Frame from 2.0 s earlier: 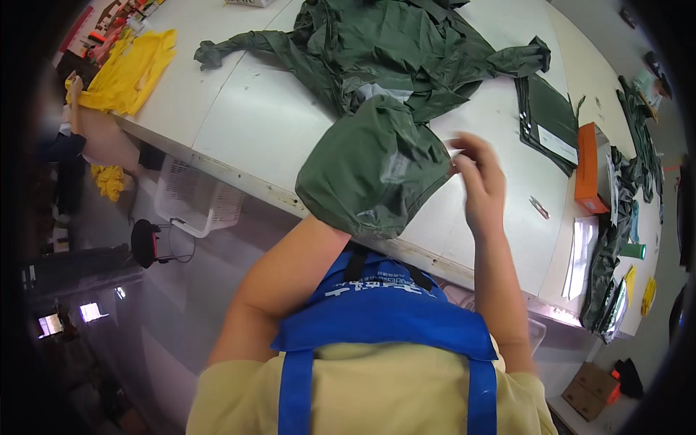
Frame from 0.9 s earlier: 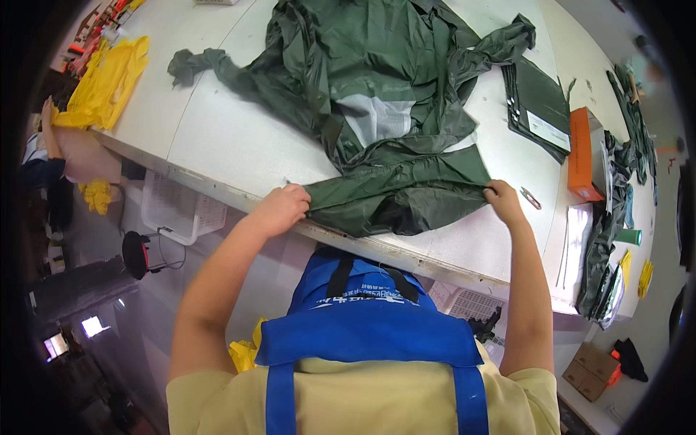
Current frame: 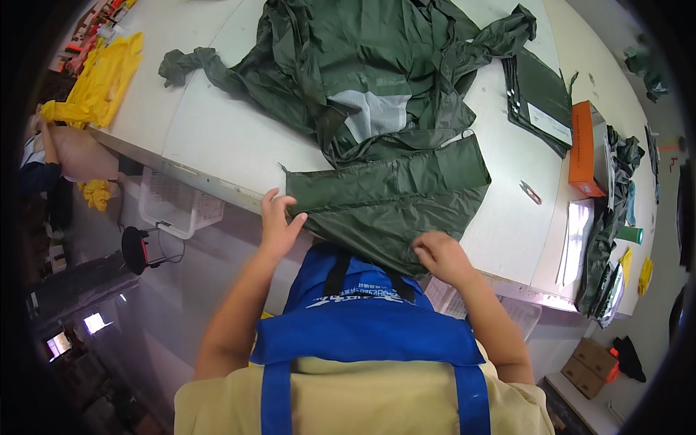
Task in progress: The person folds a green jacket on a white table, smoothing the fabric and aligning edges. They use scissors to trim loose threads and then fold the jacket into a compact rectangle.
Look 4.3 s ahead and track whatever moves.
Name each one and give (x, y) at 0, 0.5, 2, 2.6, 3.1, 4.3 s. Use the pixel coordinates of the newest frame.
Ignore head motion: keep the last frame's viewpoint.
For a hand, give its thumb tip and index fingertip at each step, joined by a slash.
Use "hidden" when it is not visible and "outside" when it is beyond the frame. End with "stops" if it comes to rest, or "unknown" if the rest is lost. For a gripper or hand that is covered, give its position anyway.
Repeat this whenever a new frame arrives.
dark green jacket: (370, 83) (371, 78) (364, 83) (360, 81) (363, 76) (360, 72)
left hand: (299, 213)/(291, 203) (390, 230)/(388, 192) (367, 203)/(374, 187) (387, 239)/(390, 213) (382, 212)/(379, 208) (376, 196)/(379, 185)
right hand: (416, 260)/(416, 247) (376, 257)/(378, 229) (416, 202)/(427, 206) (362, 173)/(369, 167) (409, 213)/(410, 201) (403, 193)/(400, 174)

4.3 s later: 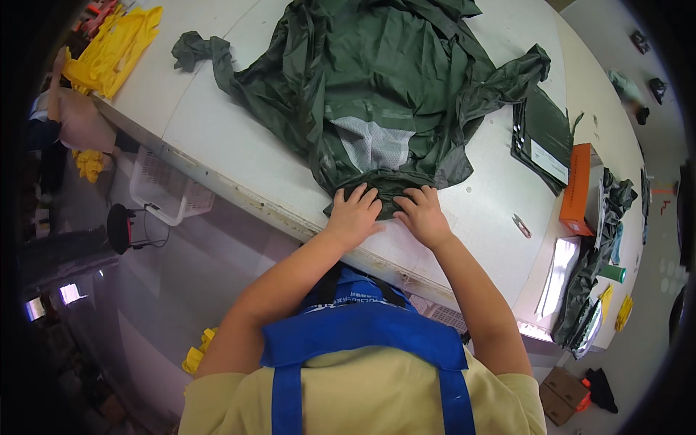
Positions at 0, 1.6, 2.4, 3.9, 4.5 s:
dark green jacket: (375, 89) (365, 100) (370, 120) (372, 121) (380, 126)
left hand: (373, 214)/(377, 203) (346, 212)/(347, 201) (402, 235)/(410, 219) (413, 236)/(409, 233) (402, 229)/(398, 229)
right hand: (399, 214)/(399, 196) (405, 217)/(408, 205) (423, 233)/(426, 212) (418, 241)/(421, 234) (425, 241)/(431, 241)

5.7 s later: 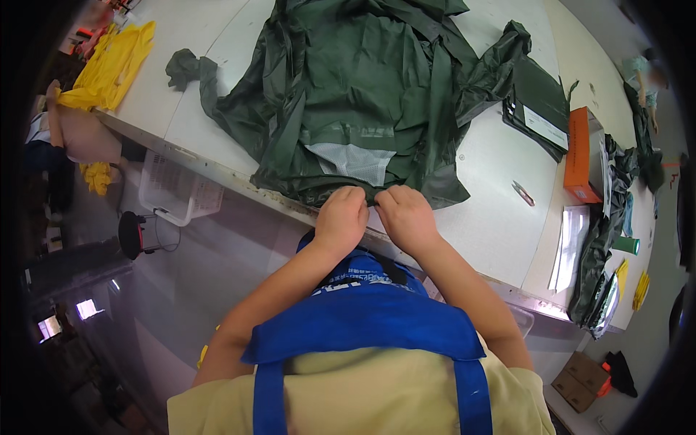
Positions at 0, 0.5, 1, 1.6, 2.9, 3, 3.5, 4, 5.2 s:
dark green jacket: (357, 98) (353, 91) (346, 89) (339, 90) (340, 115) (343, 114) (335, 110) (324, 116) (365, 107)
small thread scissors: (523, 194) (523, 194) (523, 194) (523, 194) (519, 186) (525, 186) (349, 152) (308, 165) (429, 154)
left hand: (363, 203)/(358, 202) (352, 200)/(348, 200) (343, 197)/(339, 194) (341, 197)/(337, 196) (294, 222)/(288, 195) (296, 221)/(291, 197) (319, 212)/(316, 200) (313, 217)/(307, 209) (300, 156)/(285, 138)
right hand: (384, 209)/(385, 203) (372, 202)/(373, 199) (370, 200)/(368, 196) (370, 200)/(370, 195) (529, 198)/(532, 184) (532, 198)/(533, 187) (378, 168)/(368, 163) (333, 188)/(334, 175) (433, 180)/(444, 180)

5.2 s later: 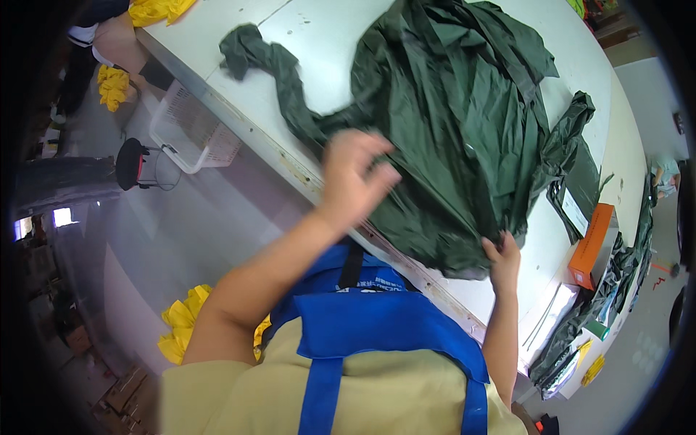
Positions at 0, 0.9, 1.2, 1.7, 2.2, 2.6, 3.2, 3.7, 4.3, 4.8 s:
dark green jacket: (448, 141) (464, 124) (469, 134) (472, 145) (482, 152) (479, 155) (478, 162) (480, 163) (491, 160) (492, 161)
small thread scissors: (506, 231) (493, 153) (493, 205) (491, 234) (469, 228) (454, 237) (507, 190) (525, 199) (466, 253) (510, 229)
left hand: (386, 179)/(377, 154) (380, 160)/(375, 119) (381, 163)/(393, 145) (395, 174)/(410, 167) (400, 197)/(424, 196) (399, 198)/(414, 206) (415, 204)/(437, 179) (429, 232)/(435, 200) (423, 228)/(446, 219) (423, 249)/(437, 227)
right hand: (484, 239)/(491, 241) (479, 162)/(468, 142) (447, 218)/(461, 193) (464, 249)/(468, 230) (438, 235)/(445, 212) (420, 242)/(433, 212) (484, 206)/(478, 190) (501, 208)/(501, 191) (460, 268)/(497, 249) (479, 265)/(492, 217)

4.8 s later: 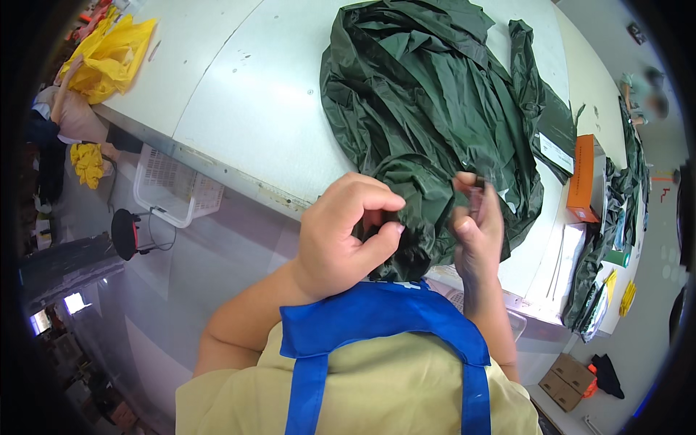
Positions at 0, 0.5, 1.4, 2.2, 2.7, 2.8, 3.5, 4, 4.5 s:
dark green jacket: (431, 130) (436, 132) (420, 123) (416, 118) (411, 110) (409, 110) (405, 104) stops
small thread scissors: (481, 187) (455, 201) (439, 110) (415, 164) (489, 199) (493, 204) (436, 159) (406, 164) (412, 174)
left hand: (395, 232)/(397, 207) (396, 247)/(392, 192) (322, 136)/(294, 119) (362, 148)/(356, 125) (355, 197)/(360, 186) (356, 199)/(360, 190) (379, 199)/(376, 200) (382, 204)/(380, 205) (381, 206)/(379, 207)
right hand: (453, 230)/(458, 182) (441, 210)/(443, 202) (429, 112)/(426, 116) (410, 173)/(416, 152) (466, 193)/(468, 190) (467, 195)/(470, 194) (441, 171)/(448, 145) (406, 177)/(410, 149) (410, 187)/(412, 162)

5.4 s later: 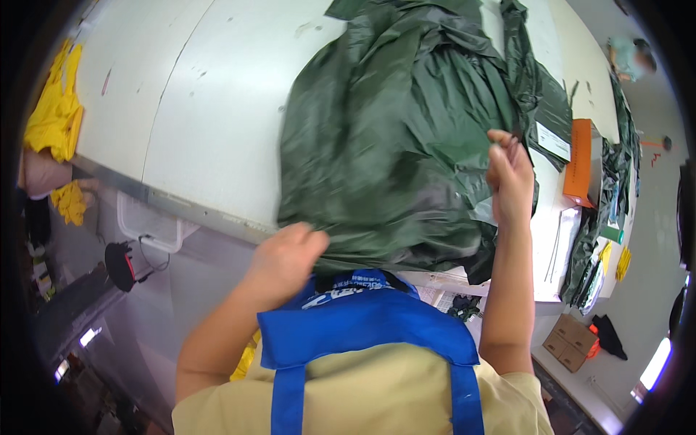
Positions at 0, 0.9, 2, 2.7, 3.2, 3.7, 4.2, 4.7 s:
dark green jacket: (400, 147) (421, 126) (419, 124) (416, 117) (413, 121) (410, 98) (418, 107) (392, 114)
small thread scissors: (512, 149) (487, 106) (363, 263) (476, 115) (304, 222) (376, 153) (317, 209) (496, 80)
left hand: (310, 258)/(312, 255) (345, 211)/(352, 209) (321, 181)/(332, 123) (357, 288)/(385, 284) (333, 132)/(326, 109) (319, 139)/(341, 93) (302, 64)/(296, 55) (124, 98)/(123, 73)
right hand: (495, 151)/(487, 141) (477, 97)/(465, 87) (373, 246)/(361, 225) (440, 114)/(416, 106) (309, 222)/(295, 212) (386, 151)/(370, 141) (325, 212)/(311, 202) (494, 82)/(487, 87)

